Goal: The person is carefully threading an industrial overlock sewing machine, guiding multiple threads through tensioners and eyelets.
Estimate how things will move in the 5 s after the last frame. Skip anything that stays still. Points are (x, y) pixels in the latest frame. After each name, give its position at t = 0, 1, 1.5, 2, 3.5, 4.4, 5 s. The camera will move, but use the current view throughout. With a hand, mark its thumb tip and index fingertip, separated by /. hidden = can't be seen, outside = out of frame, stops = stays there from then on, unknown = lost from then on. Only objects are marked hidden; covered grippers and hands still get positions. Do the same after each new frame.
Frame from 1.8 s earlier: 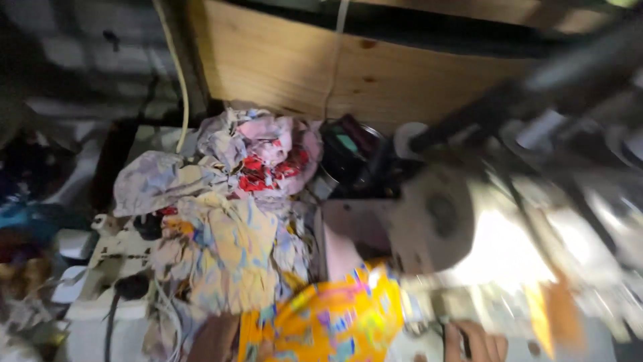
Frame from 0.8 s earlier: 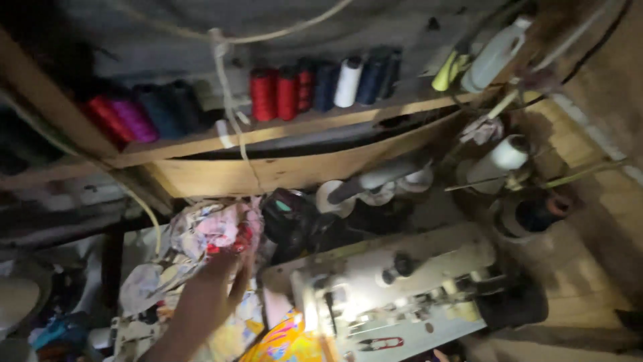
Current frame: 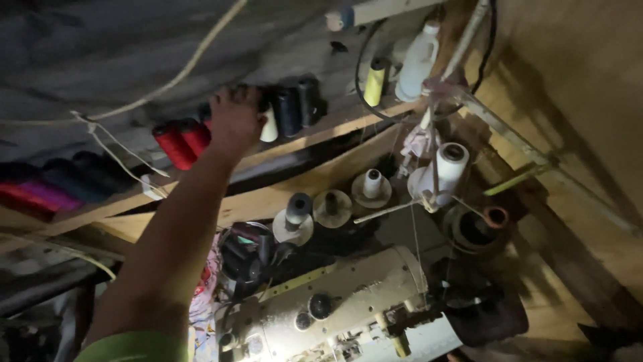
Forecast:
white thread spool: (267, 122) (185, 297) outside (125, 317) (326, 207) stops
slim dark grey thread spool: (331, 204) (285, 199) (260, 196) hidden hidden hidden hidden
white thread strand: hidden hidden hidden hidden (337, 163) (344, 163) (349, 178)
right hand: outside/(452, 336) (300, 187)/(304, 187) (263, 193)/(260, 187) (254, 258)/(236, 237) (343, 174)/(342, 174) (354, 176)/(352, 163) (363, 182)/(359, 174)

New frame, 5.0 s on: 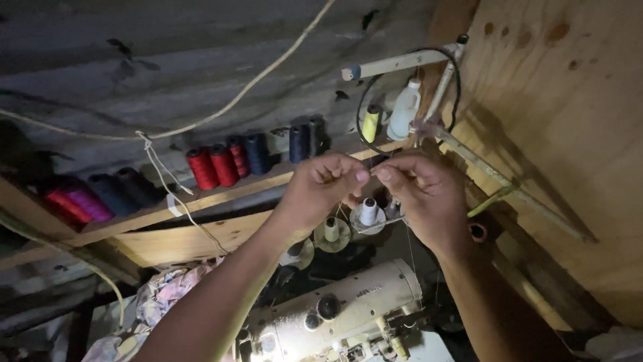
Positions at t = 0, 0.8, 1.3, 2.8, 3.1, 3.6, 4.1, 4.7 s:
white thread strand: (370, 173) (362, 163) (342, 115) hidden hidden hidden hidden (377, 170)
left hand: (364, 174)/(367, 170) (362, 163)/(368, 164) (336, 110)/(336, 106) (387, 112)/(395, 119) (389, 111)/(398, 118) (399, 115)/(404, 112) (403, 112)/(405, 109) (363, 94)/(349, 89)
right hand: (381, 173)/(377, 169) (367, 156)/(364, 161) (374, 78)/(375, 96) (447, 49)/(435, 61) (446, 48)/(432, 60) (437, 107)/(439, 94) (405, 117)/(407, 105) (393, 217)/(397, 222)

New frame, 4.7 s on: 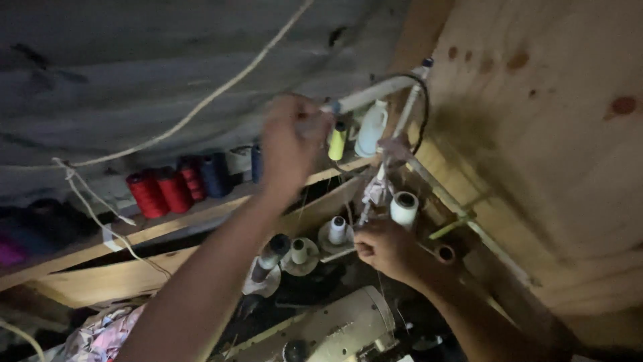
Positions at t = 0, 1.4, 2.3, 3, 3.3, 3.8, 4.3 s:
white thread strand: (345, 196) (305, 184) (306, 194) (341, 252) (407, 306) (346, 293) (348, 291)
left hand: (329, 117)/(313, 111) (336, 244)/(338, 242) (331, 247)/(319, 258) (345, 264)/(345, 261) (407, 315)/(407, 309) (364, 349)/(386, 347) (358, 340)/(385, 348)
right hand: (362, 242)/(367, 248) (352, 268)/(350, 262) (341, 285)/(339, 276) (351, 262)/(348, 261) (412, 313)/(411, 340) outside outside

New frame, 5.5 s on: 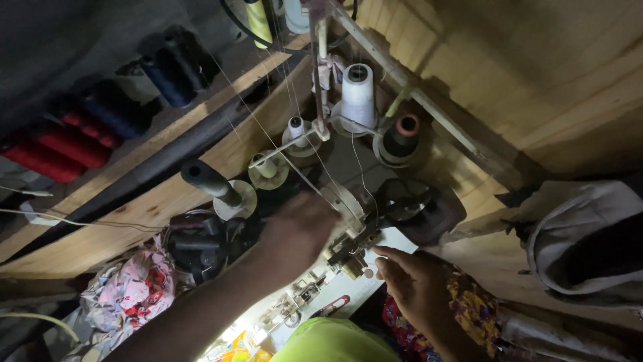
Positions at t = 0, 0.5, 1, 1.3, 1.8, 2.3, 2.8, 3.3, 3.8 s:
white thread strand: (303, 178) (301, 184) (312, 191) (307, 191) (309, 199) (310, 196) (315, 189) stops
left hand: (329, 231)/(340, 226) (346, 249)/(351, 241) (329, 241)/(331, 244) (307, 273)/(304, 275) (310, 274)/(315, 266) (326, 251)/(327, 254) (350, 241)/(349, 240) (353, 243)/(351, 240) (352, 238)/(351, 241)
right hand: (380, 264)/(373, 249) (378, 265)/(372, 249) (363, 273)/(364, 255) (314, 293)/(326, 282) (319, 291)/(320, 289) (347, 277)/(346, 281) (429, 269)/(429, 261) (422, 269)/(422, 260) (396, 263)/(390, 269)

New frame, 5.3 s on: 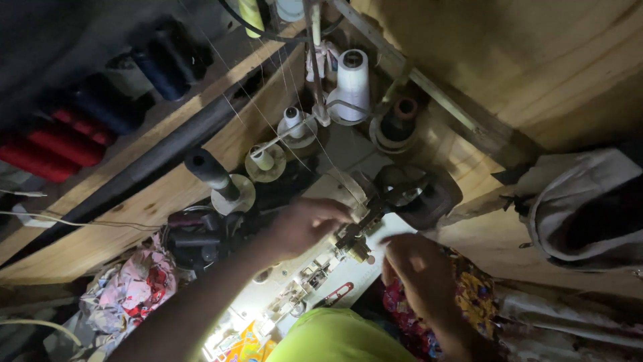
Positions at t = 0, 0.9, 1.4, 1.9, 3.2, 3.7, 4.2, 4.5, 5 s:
white thread strand: (314, 174) (323, 187) (325, 188) stops
left hand: (337, 222)/(352, 220) (362, 249)/(362, 250) (335, 227)/(336, 226) (333, 227)/(334, 224) (324, 224)/(324, 224) (322, 223)/(323, 222) (323, 227)/(325, 221) (322, 226)/(325, 222) (319, 222)/(320, 217)
right hand: (389, 249)/(381, 259) (371, 256)/(369, 254) (374, 242)/(374, 240) (371, 244)/(371, 242) (367, 241)/(367, 241) (366, 241)/(367, 239) (365, 243)/(366, 237) (371, 241)/(367, 239) (342, 305)/(341, 307)

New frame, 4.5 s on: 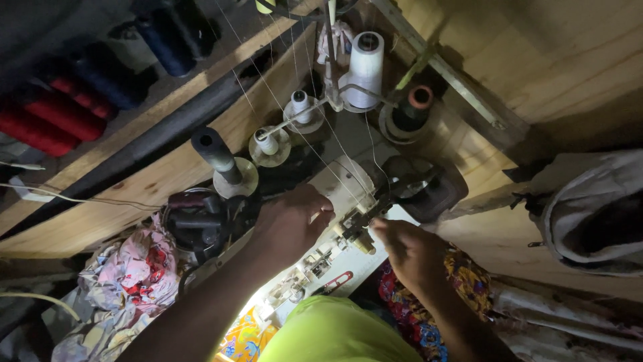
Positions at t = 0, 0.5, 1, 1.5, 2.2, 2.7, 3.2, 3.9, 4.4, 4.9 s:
red thread snips: (337, 282) (337, 282) (365, 290) (382, 244) (380, 247) (448, 266) (405, 246) (389, 231) hidden hidden
white thread strand: (335, 175) (337, 176) (340, 178) (344, 183) (342, 181) (349, 186) (358, 239) (353, 240) (378, 281) (401, 301)
left hand: (328, 214)/(331, 210) (325, 210)/(327, 204) (322, 204)/(322, 201) (326, 207)/(325, 205) (331, 216)/(331, 212) (365, 278)/(372, 280) (341, 263)/(346, 272) (327, 254)/(337, 267) (389, 304)/(380, 318) (402, 313)/(397, 287)
right hand: (377, 232)/(374, 229) (342, 294)/(341, 296) (366, 298)/(360, 281) (381, 246)/(384, 263) (379, 253)/(385, 270) (395, 289)/(395, 259) (385, 251)/(384, 248) (371, 233)/(390, 241) (397, 250)/(394, 255) (418, 312)/(411, 311)

